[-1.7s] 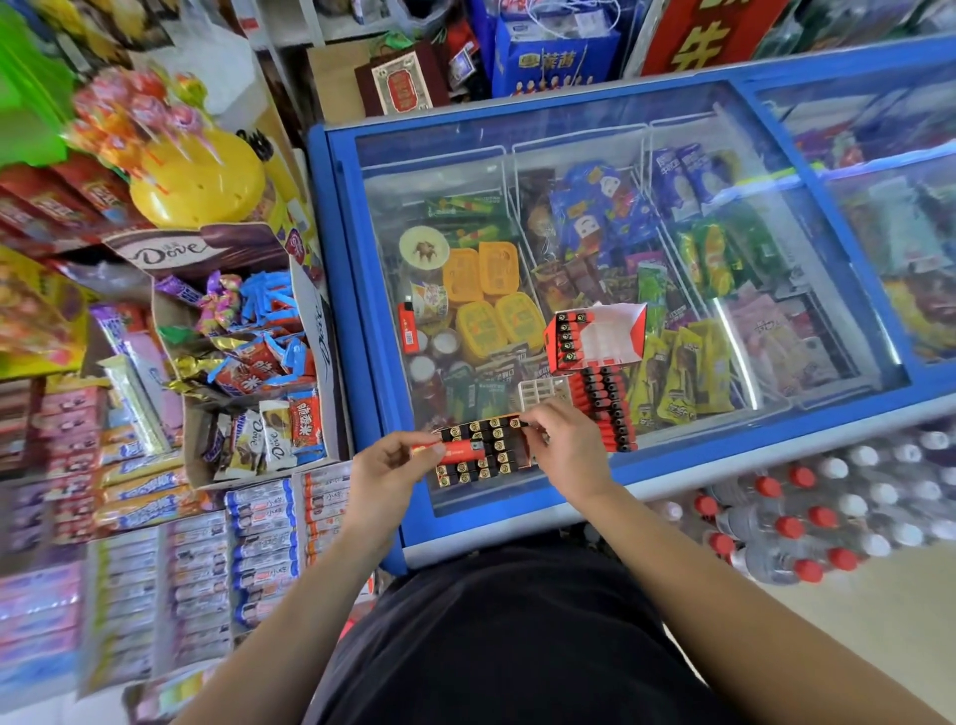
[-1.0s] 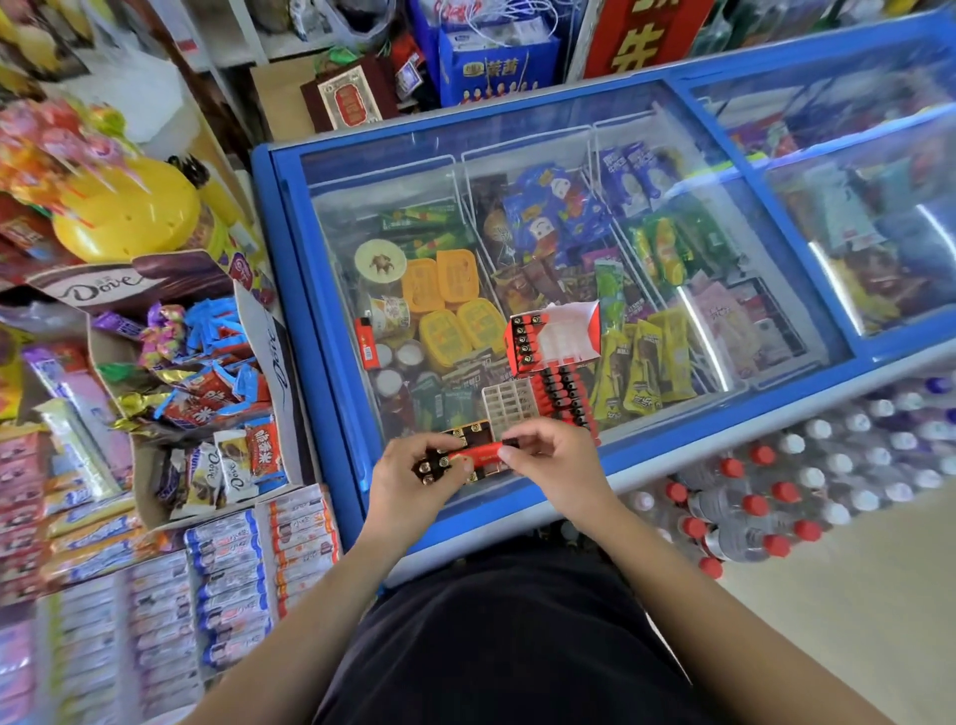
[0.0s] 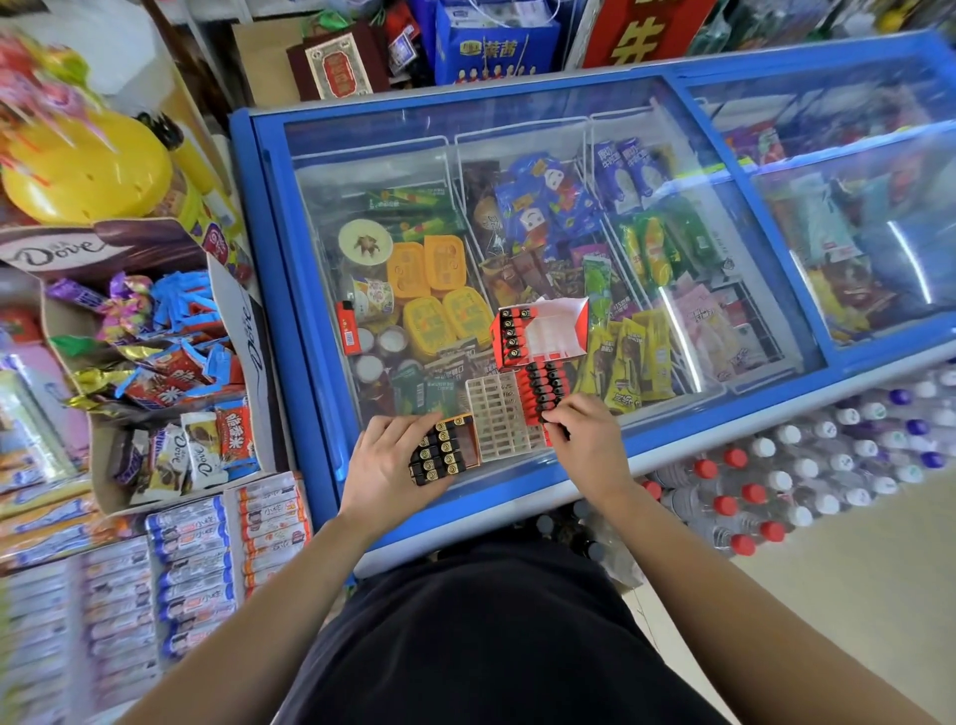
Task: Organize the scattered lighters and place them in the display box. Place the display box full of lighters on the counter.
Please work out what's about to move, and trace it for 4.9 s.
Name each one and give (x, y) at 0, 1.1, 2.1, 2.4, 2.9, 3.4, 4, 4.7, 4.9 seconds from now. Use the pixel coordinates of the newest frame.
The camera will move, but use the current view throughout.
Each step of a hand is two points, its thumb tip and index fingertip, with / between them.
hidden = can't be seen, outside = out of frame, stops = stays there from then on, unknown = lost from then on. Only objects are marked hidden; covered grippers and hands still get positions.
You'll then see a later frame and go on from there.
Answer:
red lighter: (348, 327) (384, 376) (554, 442) (561, 442) hidden hidden hidden hidden hidden
orange display box of gold-topped lighters: (442, 451) (442, 451) (442, 451) (442, 451) (442, 451) (433, 450) (430, 461) (427, 674) outside
left hand: (451, 479)/(437, 415) (390, 392)/(390, 365) (454, 461)/(450, 402) (439, 483)/(432, 421) (442, 482)/(433, 421) (437, 480)/(427, 428) (437, 473)/(427, 419) (398, 637)/(349, 575) outside/(273, 688)
right hand: (552, 429)/(550, 423) (548, 466)/(538, 451) (570, 449)/(570, 434) (565, 453)/(557, 443) (555, 444)/(552, 427) (465, 449)/(476, 420) (435, 443)/(461, 385) (440, 572)/(426, 530) (364, 693)/(363, 622)

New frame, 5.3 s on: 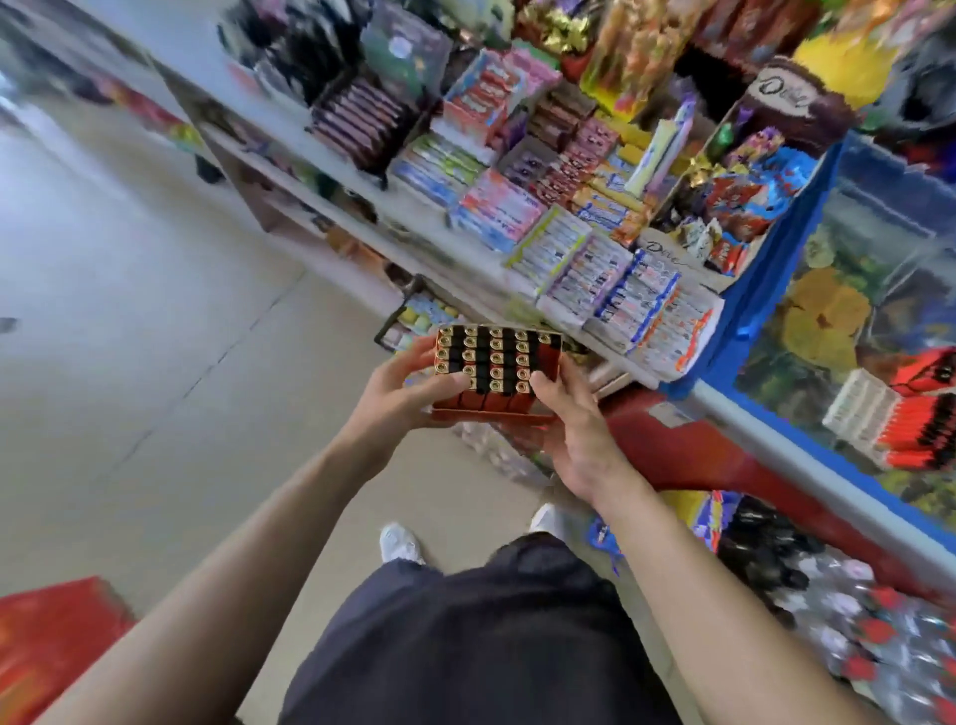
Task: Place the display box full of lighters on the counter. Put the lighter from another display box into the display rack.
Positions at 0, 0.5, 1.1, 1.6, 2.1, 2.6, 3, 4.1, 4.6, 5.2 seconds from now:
orange display box of gold-topped lighters: (496, 372) (191, 334) (23, 112) outside outside outside outside outside outside hidden
left hand: (464, 385)/(457, 339) (168, 351)/(174, 322) (20, 141)/(31, 131) outside outside outside outside outside outside (261, 123)/(275, 136)
right hand: (524, 376)/(524, 354) (238, 331)/(246, 312) (74, 121)/(86, 117) outside outside outside outside outside outside (249, 200)/(265, 208)

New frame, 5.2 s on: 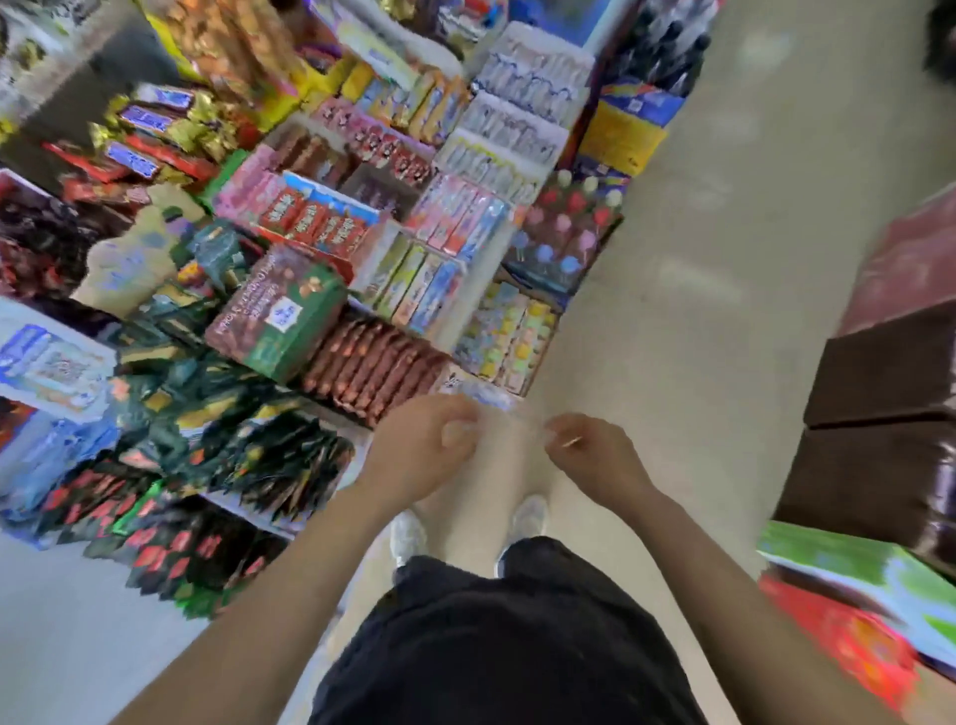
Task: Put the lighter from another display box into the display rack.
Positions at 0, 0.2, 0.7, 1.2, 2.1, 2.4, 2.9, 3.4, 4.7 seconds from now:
left hand: (471, 438)/(477, 423) (558, 440)/(551, 434) (613, 351)/(613, 351) (730, 167)/(731, 170) (681, 10)/(683, 8) outside outside outside outside
right hand: (547, 447)/(544, 432) (640, 461)/(638, 451) (721, 328)/(715, 322) (806, 255)/(799, 258) outside outside outside outside outside

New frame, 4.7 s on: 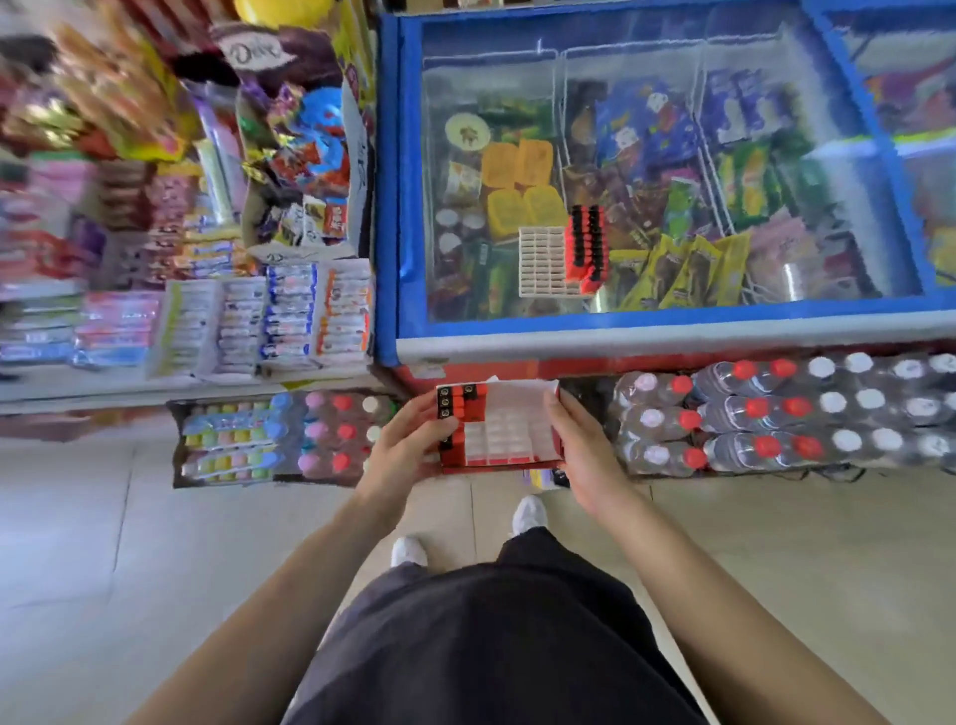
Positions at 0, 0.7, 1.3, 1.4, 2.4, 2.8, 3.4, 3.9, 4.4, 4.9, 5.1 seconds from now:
red display box with white flap and a few lighters: (497, 425) (70, 558) outside outside outside outside outside outside outside outside outside
left hand: (456, 421)/(453, 396) outside outside outside outside outside outside outside outside outside outside
right hand: (543, 390)/(527, 386) (46, 551)/(36, 537) outside outside outside outside outside outside outside outside outside

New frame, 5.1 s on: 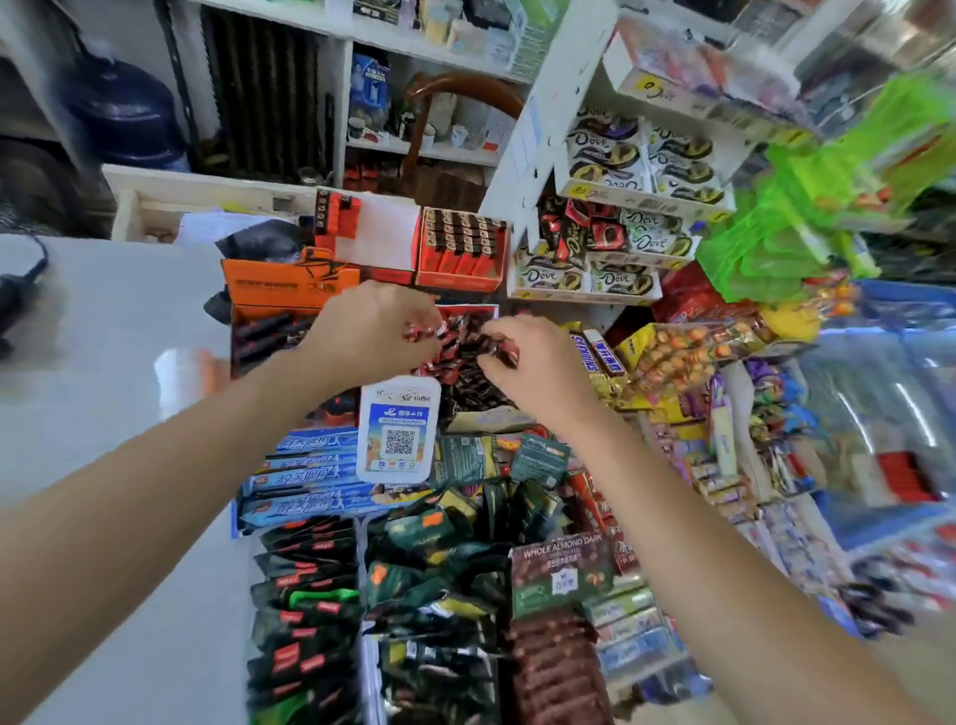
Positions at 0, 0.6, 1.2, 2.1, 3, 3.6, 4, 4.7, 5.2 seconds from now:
white grid tray of red lighters: (893, 477) (893, 477) (893, 477) (893, 477) (893, 477) (901, 486) (904, 487) (923, 485) outside
left hand: (435, 338)/(436, 324) outside outside outside (926, 537)/(905, 497) (934, 487)/(899, 456) (930, 482)/(900, 455) (931, 480)/(896, 454) outside
right hand: (481, 356)/(483, 327) outside outside outside outside (941, 477)/(919, 481) (935, 477)/(918, 483) outside/(946, 483) outside

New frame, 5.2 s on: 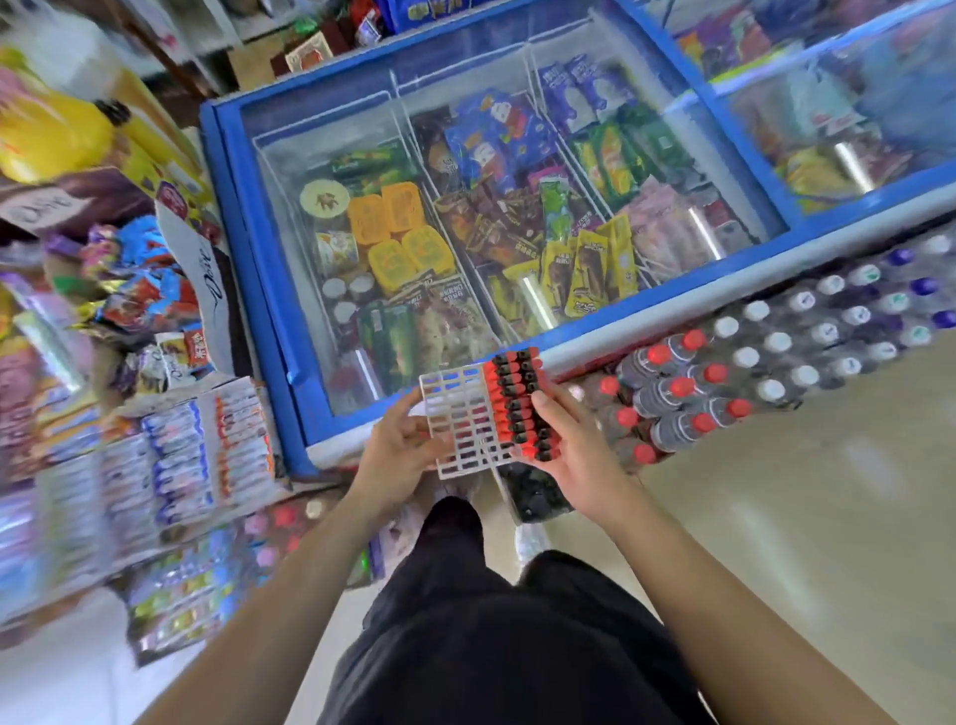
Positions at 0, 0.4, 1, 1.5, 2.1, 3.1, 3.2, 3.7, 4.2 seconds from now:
white grid tray of red lighters: (487, 413) (427, 515) outside outside outside outside outside outside outside
left hand: (448, 444)/(437, 393) (383, 570)/(363, 516) outside outside outside outside outside outside outside
right hand: (530, 401)/(521, 386) (447, 542)/(447, 496) outside outside outside outside outside outside outside

